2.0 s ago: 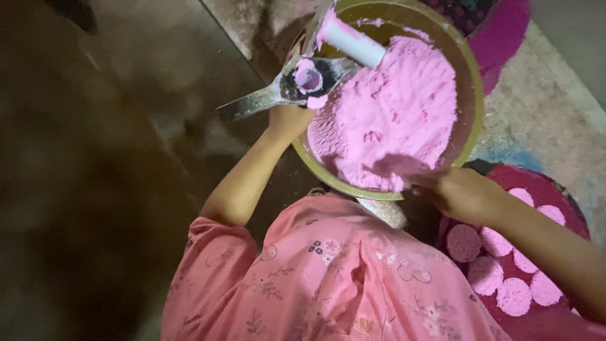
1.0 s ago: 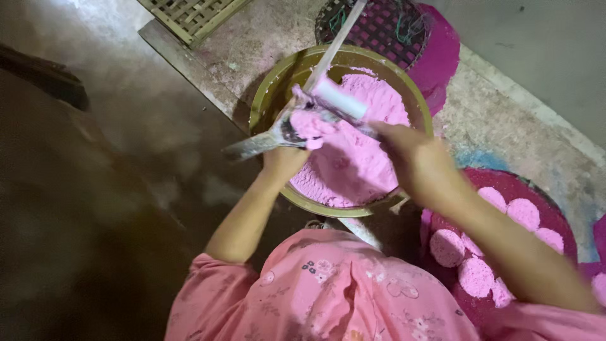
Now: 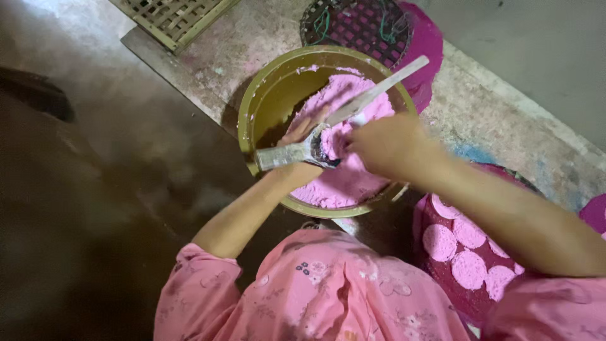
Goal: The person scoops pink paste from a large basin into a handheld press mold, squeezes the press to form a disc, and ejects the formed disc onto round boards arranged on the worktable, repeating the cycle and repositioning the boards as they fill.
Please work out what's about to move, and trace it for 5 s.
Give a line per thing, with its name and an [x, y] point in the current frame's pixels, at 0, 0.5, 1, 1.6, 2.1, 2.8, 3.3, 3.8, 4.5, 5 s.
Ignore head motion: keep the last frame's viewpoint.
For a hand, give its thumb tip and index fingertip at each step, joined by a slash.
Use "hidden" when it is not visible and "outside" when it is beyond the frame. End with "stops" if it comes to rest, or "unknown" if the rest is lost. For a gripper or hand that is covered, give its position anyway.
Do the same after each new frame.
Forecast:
metal hand press with brass barrel and white plunger: [324, 137] [314, 141] [298, 130] [279, 110] [272, 90] [411, 258] [513, 230] [480, 192] [475, 195] [515, 208]
thin metal scooping utensil: [348, 144] [334, 150] [347, 135] [322, 122] [313, 177] stops
left hand: [336, 151]/[328, 111] [317, 159]/[315, 120] [305, 145]/[296, 98] [289, 118]/[277, 91] [282, 131]/[286, 119] [399, 271]/[420, 255] [464, 193]/[524, 154] [433, 122]/[447, 126] [429, 125]/[446, 146] [417, 201]/[444, 181]
right hand: [368, 152]/[362, 152] [339, 174]/[360, 153] [387, 145]/[372, 138] [341, 142]/[332, 119] [333, 161]/[320, 139] [433, 287]/[448, 272] [560, 283]/[478, 270] [495, 223]/[474, 245] [505, 227]/[472, 239] [535, 256]/[488, 229]

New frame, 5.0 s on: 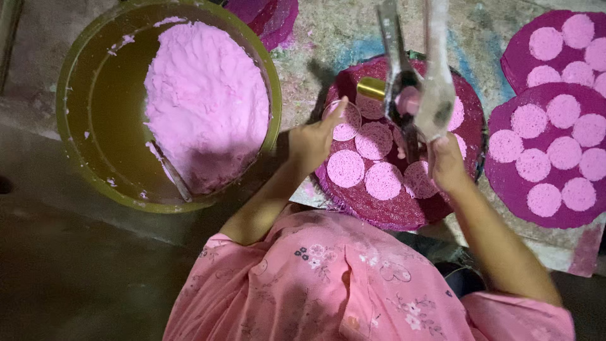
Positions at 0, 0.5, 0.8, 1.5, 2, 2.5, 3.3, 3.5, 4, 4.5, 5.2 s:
metal hand press with brass barrel and white plunger: [417, 95] [452, 150] [460, 149] [280, 4] [276, 17] stops
white ring mold: [342, 120] [342, 121] [345, 117] [286, 176] hidden hidden [281, 171] stops
round dark red mesh mat: [400, 142] [400, 142] [400, 142] [400, 142] [400, 142] [392, 139] [407, 137] [402, 138] [411, 132] [536, 193] [546, 197]
left hand: [333, 127]/[343, 97] [340, 144]/[341, 90] [346, 141]/[341, 83] [297, 195]/[282, 152] [303, 163]/[299, 139] [319, 152]/[313, 138] [333, 135]/[322, 128] [330, 133]/[323, 131] [340, 114]/[332, 114] [489, 130]/[483, 124] [402, 112]/[399, 104]
right hand: [446, 139]/[409, 124] [460, 208]/[434, 166] [467, 203]/[442, 164] [272, 40]/[309, 6] [450, 62]/[459, 53] [462, 116]/[472, 115] [478, 108]/[493, 98] [476, 105]/[486, 104] [496, 112]/[497, 112] outside [554, 130]/[565, 123]

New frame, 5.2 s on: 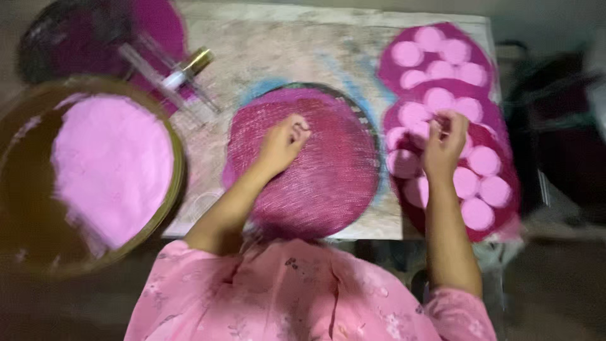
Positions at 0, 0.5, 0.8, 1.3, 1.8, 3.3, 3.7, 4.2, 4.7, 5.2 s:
metal hand press with brass barrel and white plunger: [174, 80] [174, 80] [183, 69] [423, 152] [420, 172] [275, 154] [291, 146] [282, 152] [290, 140] [329, 135]
white ring mold: [208, 208] [208, 208] [208, 208] [208, 208] [208, 208] [208, 208] [208, 208] [208, 208] [208, 208] [283, 169]
round woven tray lined with red and purple mats: [303, 159] [303, 159] [303, 159] [303, 159] [316, 137] [304, 136] stops
left hand: [309, 132]/[304, 126] [222, 215]/[206, 204] [218, 209]/[210, 207] [263, 184]/[247, 166] [276, 168]/[276, 157] [208, 116]/[221, 119] [236, 106]/[246, 111] [227, 112]/[238, 117] [230, 98]/[242, 104] [292, 188]/[275, 140]
right hand: [435, 118]/[439, 110] [184, 102]/[197, 67] [185, 95]/[215, 73] [382, 197]/[421, 177] [369, 197]/[409, 183] [309, 167]/[333, 197] [321, 161]/[345, 175] [313, 162]/[333, 187] [320, 153]/[337, 163] [360, 176]/[345, 169]

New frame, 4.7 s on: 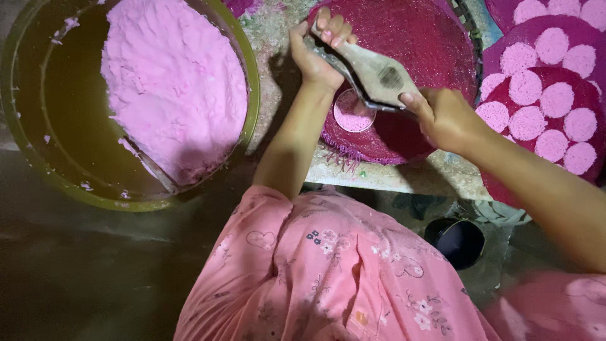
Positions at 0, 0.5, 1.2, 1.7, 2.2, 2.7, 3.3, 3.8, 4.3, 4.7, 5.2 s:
metal hand press with brass barrel and white plunger: [377, 78] [438, 78] [455, 82] [298, 220] [172, 168] [110, 113] [82, 121] [91, 123] [81, 121] [138, 114] [118, 100]
thin metal scooping utensil: [154, 169] [154, 169] [154, 169] [154, 169] [154, 169] [154, 169] [154, 169] [194, 141] [224, 119] [193, 73] [165, 75]
white ring mold: [354, 111] [353, 110] [348, 52] [336, 49] stops
left hand: [304, 13]/[319, 24] [351, 132]/[343, 74] [365, 97]/[364, 7] [291, 216]/[306, 185] [142, 200]/[163, 171] [146, 130]/[129, 121] [111, 120]/[69, 110] [120, 121]/[92, 120] [113, 118]/[56, 114] [162, 120]/[104, 86] [147, 110]/[139, 97]
right hand: [402, 97]/[412, 109] [468, 131]/[432, 118] [440, 143]/[434, 135] [352, 222]/[337, 180] [286, 138]/[278, 111] [149, 102]/[110, 71] [116, 120]/[86, 109] [180, 108]/[184, 102] [235, 123]/[227, 125] [223, 59]/[213, 56] [212, 78]/[193, 63]

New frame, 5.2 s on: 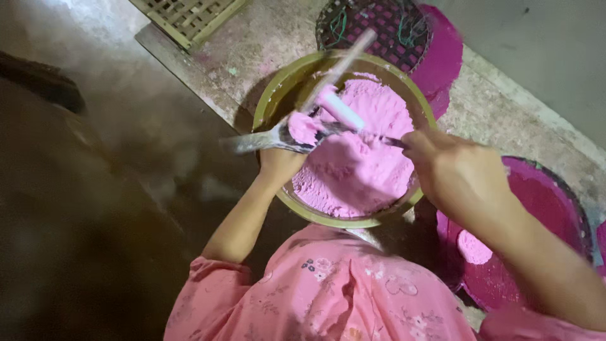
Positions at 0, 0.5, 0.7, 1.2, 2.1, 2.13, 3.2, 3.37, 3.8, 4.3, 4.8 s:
metal hand press with brass barrel and white plunger: [305, 123] [310, 109] [321, 114] [331, 145] [321, 142] [324, 142] [288, 97] [257, 75] [408, 190] [434, 255] [571, 294]
thin metal scooping utensil: [383, 140] [376, 157] [360, 155] [356, 156] [350, 154] [344, 158] [331, 157] [318, 170] [296, 188] stops
round woven tray lined with red and purple mats: [513, 232] [513, 232] [513, 232] [513, 232] [513, 232] [513, 232] [513, 232] [513, 232] [513, 232] [513, 232] [496, 228]
left hand: [318, 141]/[317, 129] [319, 119]/[305, 88] [330, 129]/[313, 86] [345, 161]/[339, 125] [319, 159]/[324, 136] [322, 160]/[326, 132] [295, 108]/[269, 77] [275, 105]/[268, 90] [380, 216]/[391, 189] [415, 268]/[428, 252] [442, 178]/[437, 155]
right hand: [410, 161]/[403, 144] [381, 170]/[375, 146] [366, 167]/[361, 144] [360, 166]/[356, 155] [381, 171]/[373, 158] [371, 169]/[365, 158] [342, 172]/[332, 150] [332, 178]/[321, 157] [491, 191]/[466, 126] [463, 299]/[507, 246] outside/[524, 303]

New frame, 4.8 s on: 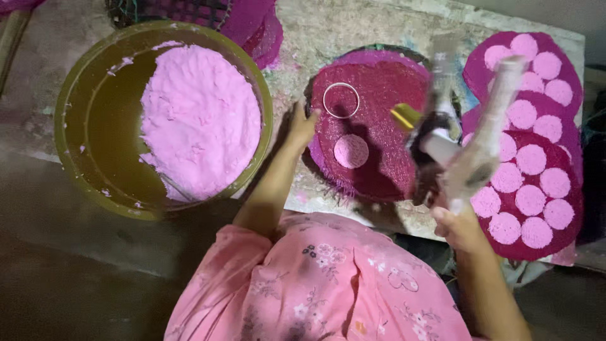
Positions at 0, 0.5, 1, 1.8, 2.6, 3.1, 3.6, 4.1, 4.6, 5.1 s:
metal hand press with brass barrel and white plunger: [453, 147] [469, 163] [453, 168] [376, 135] [362, 123] [373, 122] [360, 119] [459, 142] [480, 162] [457, 158]
white ring mold: [341, 100] [336, 132] [348, 147] [349, 149] [349, 149] [349, 149] [349, 149] [347, 150] [335, 107] [335, 137]
left hand: [323, 102]/[310, 83] [334, 162]/[336, 144] [351, 170]/[352, 155] [310, 87]/[316, 78] [303, 67]/[312, 72] [311, 74]/[322, 75] [293, 60]/[322, 55] [346, 176]/[350, 121] [311, 122]/[296, 87] [333, 159]/[334, 155]
right hand: [436, 211]/[430, 174] [450, 224]/[440, 188] [441, 225]/[427, 194] [419, 147]/[407, 180] [392, 145]/[398, 166] [404, 142]/[411, 172] [392, 144]/[387, 148] [479, 194]/[441, 166] [494, 209]/[460, 181] [474, 206]/[439, 176]

